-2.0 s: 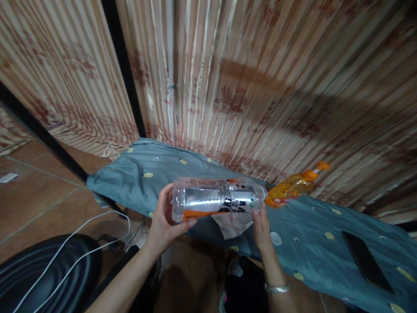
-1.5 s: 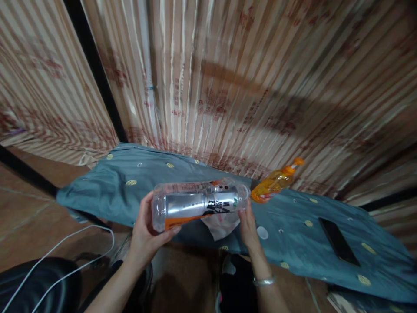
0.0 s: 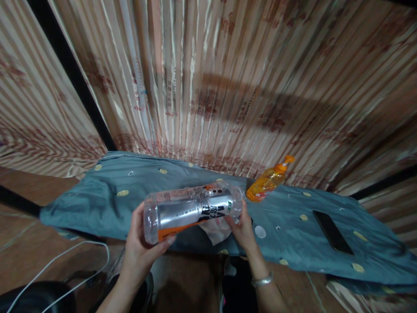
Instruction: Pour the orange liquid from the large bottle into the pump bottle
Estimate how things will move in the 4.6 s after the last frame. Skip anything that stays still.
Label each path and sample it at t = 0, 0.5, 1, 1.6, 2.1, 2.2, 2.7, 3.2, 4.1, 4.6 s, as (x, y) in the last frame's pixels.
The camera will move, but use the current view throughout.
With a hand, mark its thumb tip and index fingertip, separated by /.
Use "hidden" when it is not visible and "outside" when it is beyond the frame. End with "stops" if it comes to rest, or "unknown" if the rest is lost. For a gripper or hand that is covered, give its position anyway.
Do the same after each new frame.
right hand: (223, 212)/(235, 194) (224, 212)/(235, 194) (224, 212)/(235, 194) (224, 212)/(236, 194) (224, 212)/(235, 194) (224, 212)/(235, 194) (224, 212)/(235, 194) (224, 212)/(236, 194) (229, 213)/(236, 193) (236, 208)/(235, 193)

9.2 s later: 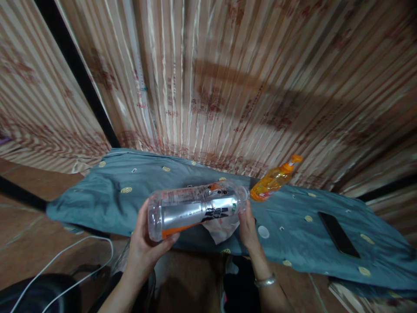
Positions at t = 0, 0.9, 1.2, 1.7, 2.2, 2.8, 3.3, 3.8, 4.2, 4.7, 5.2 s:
left hand: (179, 228)/(155, 196) (178, 230)/(154, 196) (179, 227)/(155, 196) (179, 227)/(155, 195) (179, 227)/(155, 196) (178, 225)/(156, 194) (179, 220)/(161, 193) (179, 217)/(163, 193) (178, 221)/(162, 198) (182, 220)/(162, 197) (182, 220)/(163, 197)
right hand: (240, 207)/(239, 193) (240, 207)/(240, 193) (240, 207)/(239, 193) (240, 207)/(239, 193) (240, 207)/(240, 193) (241, 207)/(239, 192) (240, 207)/(239, 192) (241, 207)/(241, 193) (241, 208)/(242, 194) (242, 209)/(243, 194) (228, 213)/(241, 193)

